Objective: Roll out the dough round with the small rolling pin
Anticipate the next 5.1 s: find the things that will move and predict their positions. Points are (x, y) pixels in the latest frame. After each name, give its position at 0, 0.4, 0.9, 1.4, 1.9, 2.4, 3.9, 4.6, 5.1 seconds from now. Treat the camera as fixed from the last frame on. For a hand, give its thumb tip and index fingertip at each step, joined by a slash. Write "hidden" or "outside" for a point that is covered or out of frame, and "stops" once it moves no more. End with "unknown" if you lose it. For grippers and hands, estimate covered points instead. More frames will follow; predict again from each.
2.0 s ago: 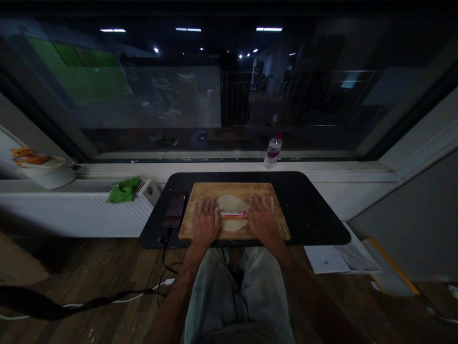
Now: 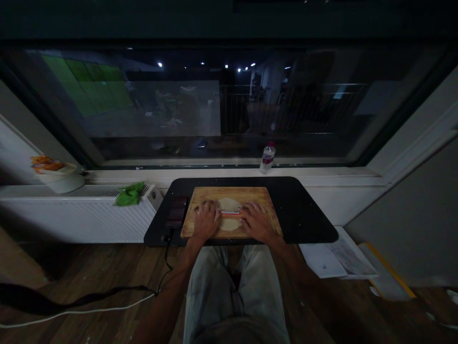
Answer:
small rolling pin with red label: (230, 214) (236, 189) (238, 190) (239, 190) (238, 190) (230, 199) (230, 208) (232, 211) (231, 221)
left hand: (217, 209)/(217, 203) (222, 211)/(212, 202) (244, 220)/(226, 201) (235, 225)/(230, 201) (238, 227)/(238, 203) (212, 195)/(212, 187) (217, 193)/(215, 191) (217, 204)/(217, 201) (217, 215)/(217, 209)
right hand: (240, 218)/(237, 210) (250, 201)/(249, 196) (251, 200)/(252, 194) (251, 201)/(251, 194) (252, 200)/(250, 195) (245, 204)/(240, 198) (242, 195)/(244, 184) (244, 203)/(243, 196) (247, 215)/(247, 206)

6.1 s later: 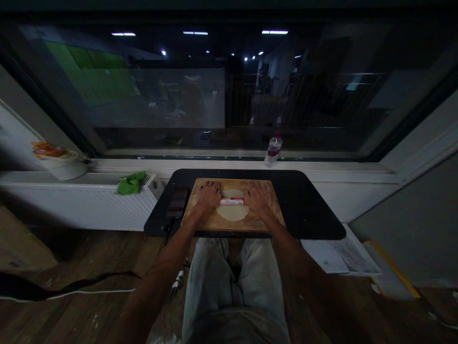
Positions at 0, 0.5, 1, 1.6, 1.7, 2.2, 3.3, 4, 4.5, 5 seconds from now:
small rolling pin with red label: (233, 202) (232, 197) (233, 201) (236, 209) (237, 211) (238, 211) (234, 199) (233, 205) (233, 211) (234, 207)
left hand: (217, 189)/(218, 185) (217, 181)/(217, 180) (218, 194)/(216, 184) (224, 207)/(218, 194) (225, 209)/(220, 195) (227, 211)/(225, 199) (221, 184)/(223, 175) (218, 196)/(216, 186) (219, 210)/(214, 199) (218, 205)/(211, 195)
right hand: (246, 188)/(248, 182) (244, 178)/(247, 176) (243, 189)/(243, 178) (249, 197)/(246, 188) (250, 199)/(247, 191) (253, 202)/(251, 193) (247, 190)/(249, 180) (246, 198)/(246, 188) (247, 206)/(247, 194) (255, 208)/(249, 200)

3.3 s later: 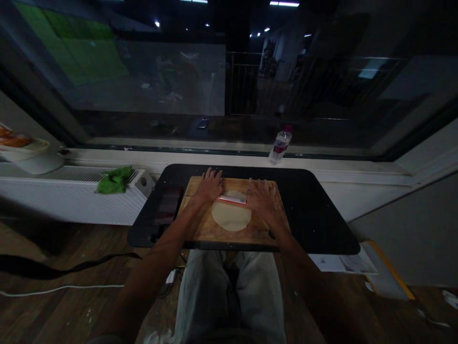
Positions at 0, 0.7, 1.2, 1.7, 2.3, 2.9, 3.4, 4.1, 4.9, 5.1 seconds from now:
small rolling pin with red label: (233, 200) (232, 208) (232, 215) (233, 211) (237, 190) (243, 183) (236, 194) (232, 194) (232, 198) (233, 199)
flat dough round: (231, 211) (231, 211) (231, 211) (231, 211) (232, 212) (223, 204) (232, 209) stops
left hand: (218, 183)/(221, 172) (216, 198)/(214, 186) (215, 215)/(211, 201) (214, 210)/(207, 197) (246, 218)/(231, 202) (218, 212)/(215, 196) (217, 189)/(217, 187) (215, 185)/(220, 177) (218, 189)/(217, 178) (217, 193)/(216, 183)
right hand: (248, 190)/(250, 179) (247, 201)/(247, 188) (248, 211)/(249, 196) (257, 213)/(250, 203) (259, 201)/(255, 192) (263, 198)/(260, 190) (257, 201)/(252, 192) (246, 186)/(244, 174) (248, 192)/(251, 176) (247, 194)/(251, 180)

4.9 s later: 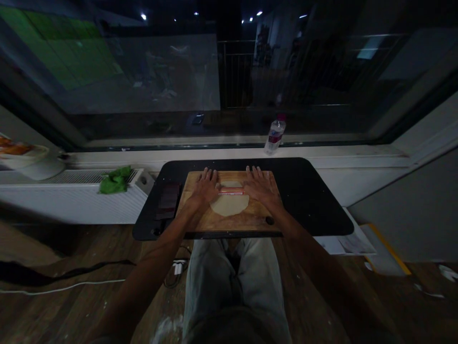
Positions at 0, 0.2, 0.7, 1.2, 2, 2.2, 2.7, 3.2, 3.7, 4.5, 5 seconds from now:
small rolling pin with red label: (231, 190) (232, 191) (232, 201) (231, 208) (235, 192) (234, 188) (234, 191) (234, 193) (233, 198) (237, 195) (236, 189)
left hand: (217, 182)/(216, 171) (216, 186)/(215, 176) (215, 197)/(215, 186) (215, 202)/(216, 190) (222, 178)/(222, 169) (222, 174)/(225, 166) (223, 177)/(225, 167) (226, 176)/(226, 167) (229, 175)/(229, 167) (230, 175)/(230, 167) (229, 171)/(229, 165)
right hand: (247, 183)/(248, 168) (245, 185)/(249, 171) (248, 198)/(252, 186) (248, 213)/(253, 196) (250, 184)/(252, 173) (249, 179)/(250, 168) (247, 182)/(248, 168) (250, 191)/(251, 178) (244, 205)/(251, 192) (251, 190)/(254, 180) (252, 168)/(254, 164)

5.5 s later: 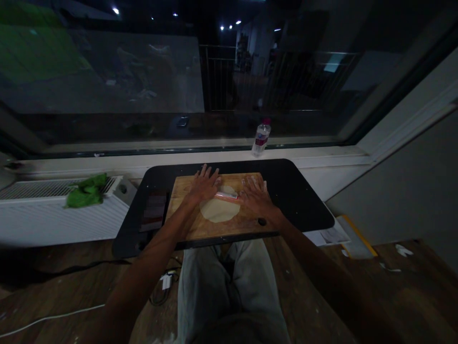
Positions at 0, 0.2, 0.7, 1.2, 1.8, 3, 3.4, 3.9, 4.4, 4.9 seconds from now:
small rolling pin with red label: (227, 197) (226, 200) (224, 208) (219, 213) (220, 204) (217, 201) (221, 205) (223, 212) (226, 214) (225, 198)
left hand: (218, 179)/(217, 170) (215, 186)/(216, 174) (209, 195)/(211, 186) (204, 206)/(205, 193) (204, 196)/(201, 184) (201, 197)/(194, 186) (204, 206)/(196, 195) (211, 219)/(203, 204) (210, 214)/(207, 202) (212, 187)/(211, 179)
right hand: (241, 194)/(238, 184) (241, 200)/(239, 188) (234, 216)/(237, 200) (230, 225)/(234, 206) (232, 197)/(230, 184) (224, 186)/(224, 174) (232, 194)/(226, 184) (237, 199)/(233, 188) (243, 209)/(242, 196) (239, 187)/(239, 177)

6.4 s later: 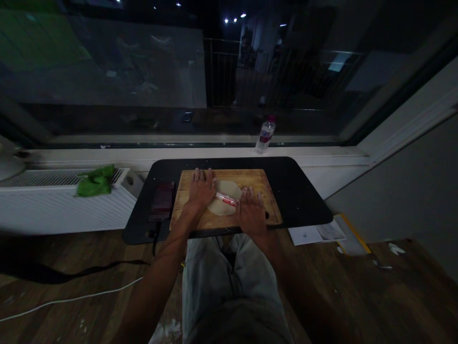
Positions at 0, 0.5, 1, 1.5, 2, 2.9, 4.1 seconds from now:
small rolling pin with red label: (226, 199) (223, 205) (221, 208) (220, 208) (219, 196) (223, 196) (226, 202)
left hand: (213, 180)/(209, 170) (207, 191)/(200, 181) (204, 201)/(196, 190) (203, 200)/(197, 189) (205, 191)/(204, 184) (223, 210)/(218, 195) (224, 175)/(218, 171)
right hand: (237, 201)/(241, 188) (234, 214)/(238, 197) (233, 212)/(235, 195) (232, 217)/(233, 200) (225, 180)/(226, 172) (210, 176)/(215, 166) (237, 206)/(242, 193)

